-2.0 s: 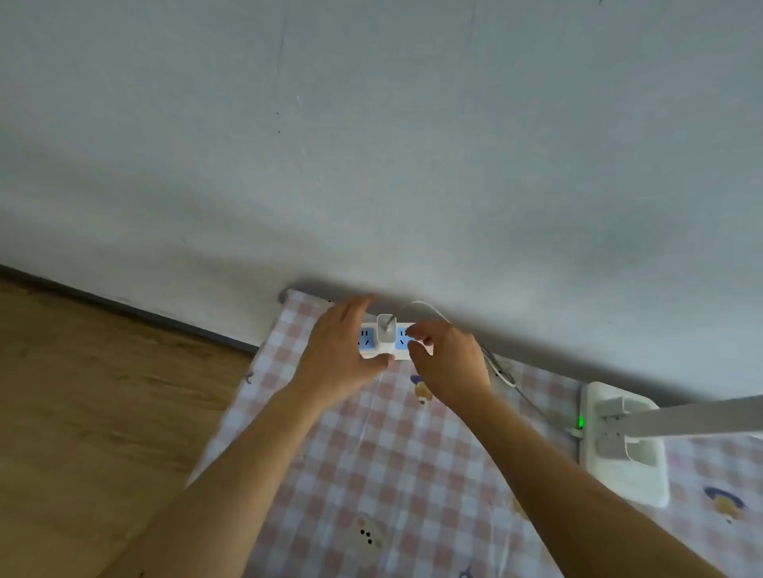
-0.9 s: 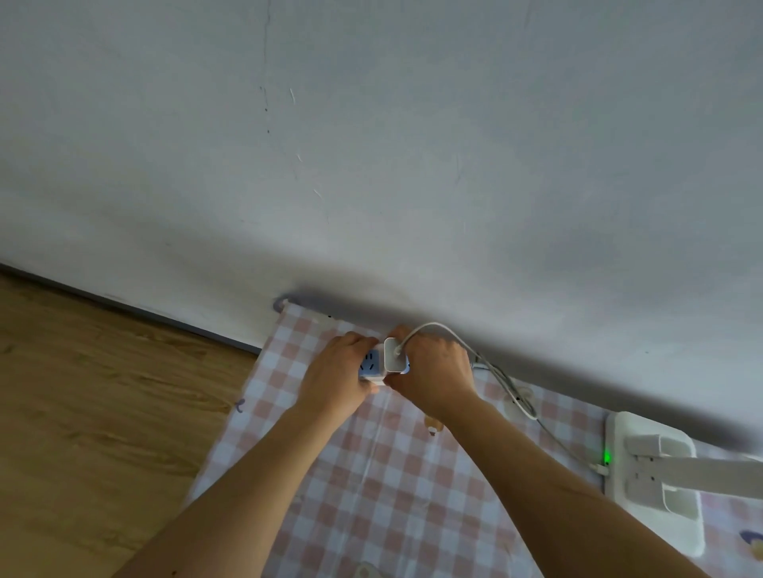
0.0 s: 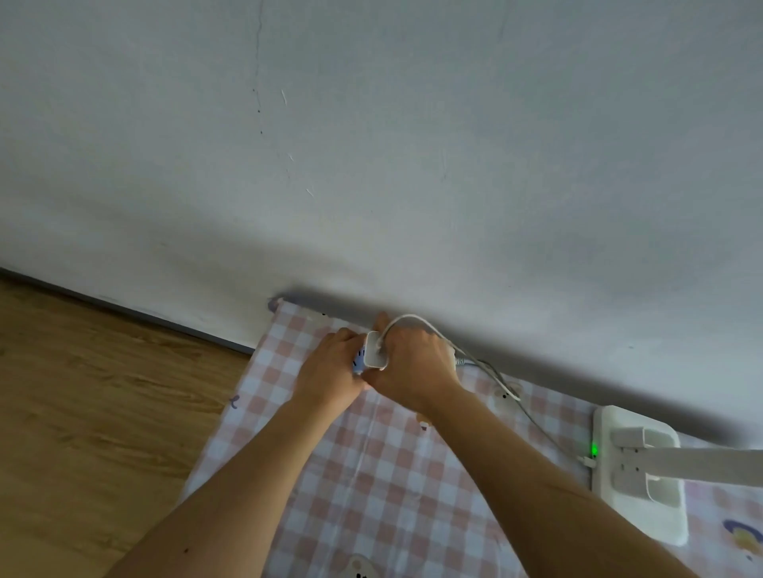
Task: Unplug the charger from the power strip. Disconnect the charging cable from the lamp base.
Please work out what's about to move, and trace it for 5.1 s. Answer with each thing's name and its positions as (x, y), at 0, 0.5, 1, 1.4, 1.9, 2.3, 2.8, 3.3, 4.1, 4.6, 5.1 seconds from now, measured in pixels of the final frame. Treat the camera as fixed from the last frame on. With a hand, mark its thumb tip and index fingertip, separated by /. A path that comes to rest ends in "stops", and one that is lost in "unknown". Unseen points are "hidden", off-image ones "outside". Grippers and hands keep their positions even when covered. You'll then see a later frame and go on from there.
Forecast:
white charger with cable: (374, 350) (423, 406) (455, 466) (469, 466) (469, 466) (469, 466) (469, 466) (467, 460) (453, 449) (449, 447) (457, 448)
white folding desk lamp: (677, 465) (677, 465) (677, 465) (677, 465) (677, 465) (677, 465) (708, 451) (718, 456) (738, 467) outside outside
white power strip with blue sockets: (361, 361) (393, 359) (377, 355) stops
left hand: (367, 366)/(368, 349) (358, 376)/(368, 329) (420, 395)/(438, 356) (502, 431)/(526, 394) (623, 471)/(641, 430) (602, 471)/(615, 430) (587, 457)/(586, 449) (585, 443)/(586, 442) (589, 453)/(587, 438) (577, 465)/(575, 468) (571, 444)/(572, 436)
right hand: (370, 363)/(377, 348) (416, 425)/(415, 390) (452, 484)/(449, 439) (538, 492)/(529, 455) (690, 509)/(731, 517) (626, 492)/(662, 436) (612, 491)/(638, 418) (612, 484)/(633, 419) (601, 488)/(621, 421) (611, 500)/(626, 419) (607, 505)/(636, 416)

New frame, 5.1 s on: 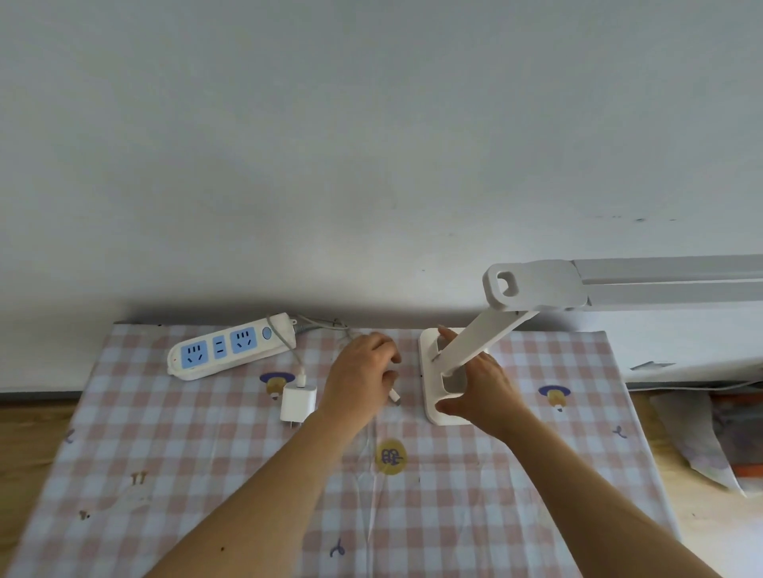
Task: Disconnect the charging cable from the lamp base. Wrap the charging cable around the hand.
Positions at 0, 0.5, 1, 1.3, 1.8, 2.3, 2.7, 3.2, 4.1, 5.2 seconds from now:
white charger with cable: (298, 403) (357, 347) (303, 414) (277, 424) (283, 336) (205, 411) (219, 418) (240, 401) (209, 375) (213, 439)
white folding desk lamp: (484, 333) (488, 350) stops
left hand: (395, 367)/(395, 359) (326, 383)/(299, 341) (306, 384)/(314, 380) (283, 377)/(295, 352) (220, 351)/(238, 330) (277, 343)/(265, 325) (322, 343)/(310, 342) (265, 268)/(268, 329) (216, 260)/(230, 297) (321, 340)/(301, 361)
right hand: (435, 406)/(442, 325) (461, 392)/(466, 403) (385, 402)/(382, 409) (345, 364)/(311, 330) (310, 345)/(300, 343) (301, 287)/(311, 310) (261, 255)/(273, 284) (338, 331)/(308, 302) (385, 360)/(371, 371) (298, 245)/(293, 249)

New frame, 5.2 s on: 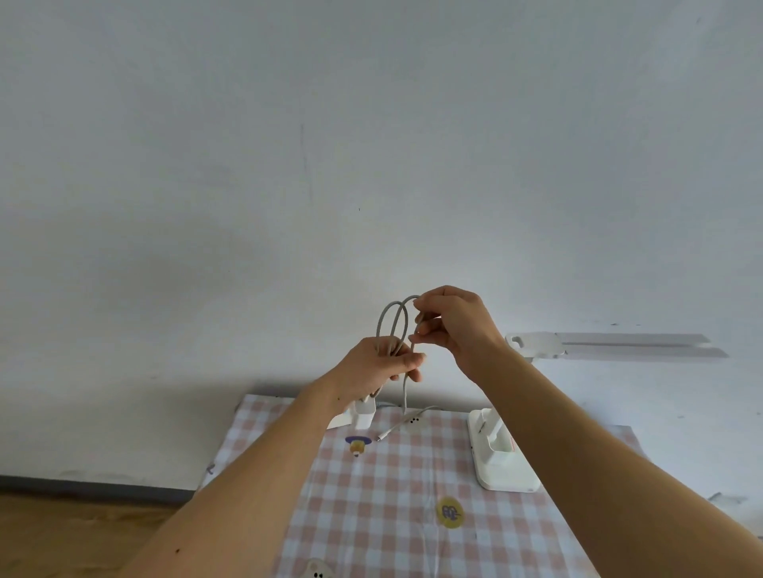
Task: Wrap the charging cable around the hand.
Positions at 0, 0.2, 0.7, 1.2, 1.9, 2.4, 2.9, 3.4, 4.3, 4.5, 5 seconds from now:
white charger with cable: (364, 411) (380, 399) (364, 379) (340, 401) (361, 401) (358, 376) (346, 375) (352, 386) (359, 384) (364, 372) (339, 384)
left hand: (424, 355)/(414, 367) (403, 326)/(402, 353) (375, 288)/(382, 312) (405, 346)/(379, 347) (422, 339)/(414, 365) (385, 292)/(389, 324) (377, 282)/(377, 312) (411, 317)/(409, 329) (398, 297)/(394, 318) (392, 282)/(388, 305) (389, 316)/(377, 319)
right hand: (418, 309)/(417, 309) (424, 298)/(419, 298) (394, 421)/(381, 411) (417, 347)/(426, 358) (405, 304)/(413, 310) (416, 353)/(409, 346) (415, 373)/(425, 378) (433, 308)/(432, 315) (419, 373)/(398, 358) (401, 397)/(389, 392) (423, 346)/(431, 358)

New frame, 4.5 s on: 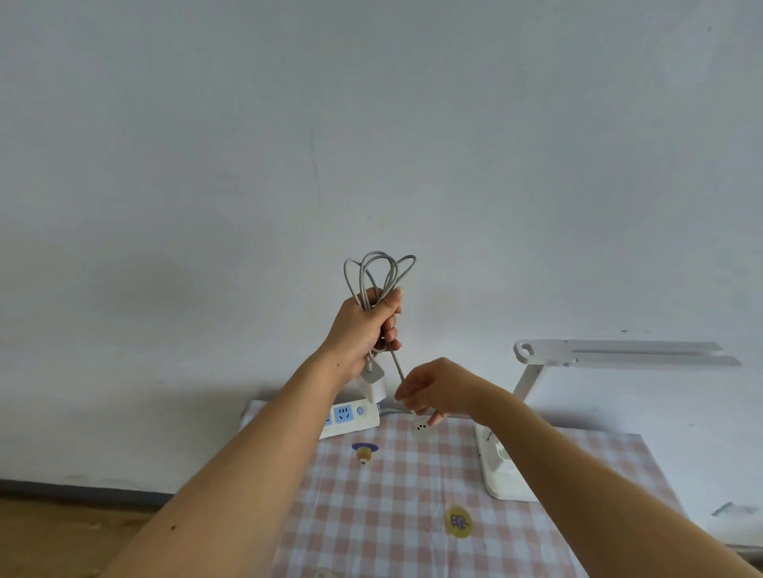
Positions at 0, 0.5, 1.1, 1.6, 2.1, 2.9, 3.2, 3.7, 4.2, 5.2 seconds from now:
white charger with cable: (373, 379) (347, 391) (354, 408) (372, 396) (370, 371) (360, 393) (367, 399) (381, 391) (368, 388) (451, 355)
left hand: (401, 289)/(398, 312) (398, 323)/(386, 326) (424, 362)/(414, 352) (412, 325)/(410, 340) (399, 281)/(393, 291) (429, 341)/(414, 333) (431, 365)/(419, 356) (410, 317)/(409, 324) (417, 322)/(397, 322) (483, 383)/(463, 381)
right hand: (410, 405)/(397, 400) (431, 353)/(440, 365) (426, 318)/(427, 326) (433, 308)/(421, 319) (388, 418)/(383, 417) (436, 314)/(435, 321) (431, 315)/(427, 317) (421, 324)/(417, 342) (433, 388)/(431, 380) (549, 321)/(527, 308)

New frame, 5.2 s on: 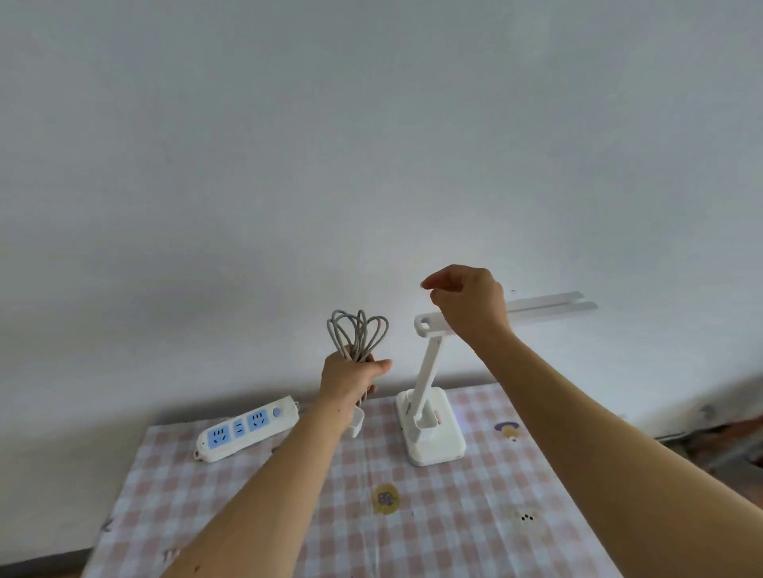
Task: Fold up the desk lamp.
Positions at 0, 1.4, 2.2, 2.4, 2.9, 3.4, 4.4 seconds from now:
white charger with cable: (356, 341) (410, 344) (410, 348) (412, 348) (412, 350) (412, 349) (419, 333)
white folding desk lamp: (427, 372) (446, 348) (442, 350) (443, 353) (442, 356) (444, 367) (451, 368)
left hand: (391, 363)/(371, 365) (450, 369)/(435, 358) (448, 374)/(435, 362) (448, 374)/(437, 361) (443, 376)/(432, 361) (445, 374)/(436, 359) (454, 360)/(439, 340)
right hand: (442, 293)/(420, 284) (475, 297)/(473, 320) (501, 314)/(491, 331) (504, 323)/(495, 335) (478, 340)/(463, 349) (449, 357)/(429, 368) (467, 416)/(455, 410)

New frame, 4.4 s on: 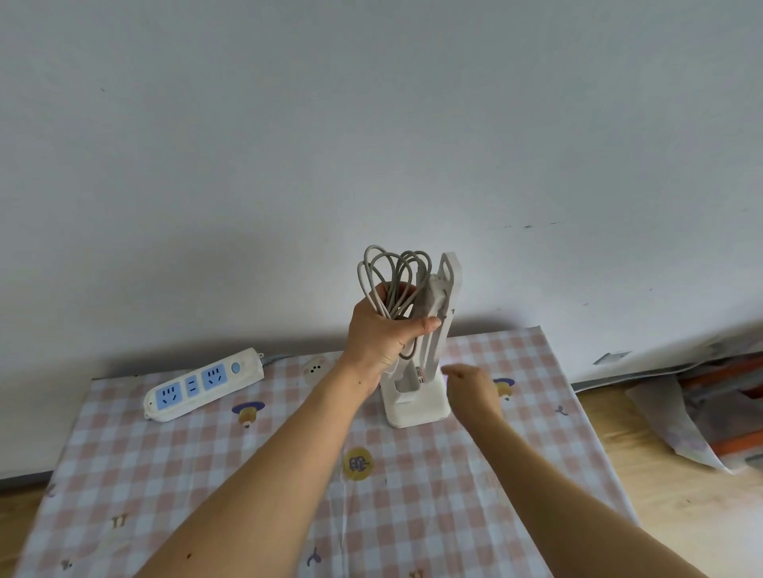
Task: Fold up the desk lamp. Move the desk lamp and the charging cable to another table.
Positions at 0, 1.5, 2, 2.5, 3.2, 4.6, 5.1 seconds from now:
white charger with cable: (395, 290) (333, 298) (305, 303) (286, 310) outside hidden hidden
white folding desk lamp: (434, 334) (403, 334) (402, 328) (385, 342) (120, 363) hidden hidden
left hand: (438, 326)/(420, 299) (371, 324)/(361, 308) (342, 319)/(332, 313) (325, 321)/(315, 316) (36, 397)/(10, 399) unknown
right hand: (453, 378)/(440, 369) (401, 374)/(401, 350) (388, 344)/(385, 341) (364, 362)/(377, 350) (124, 394)/(154, 391) unknown

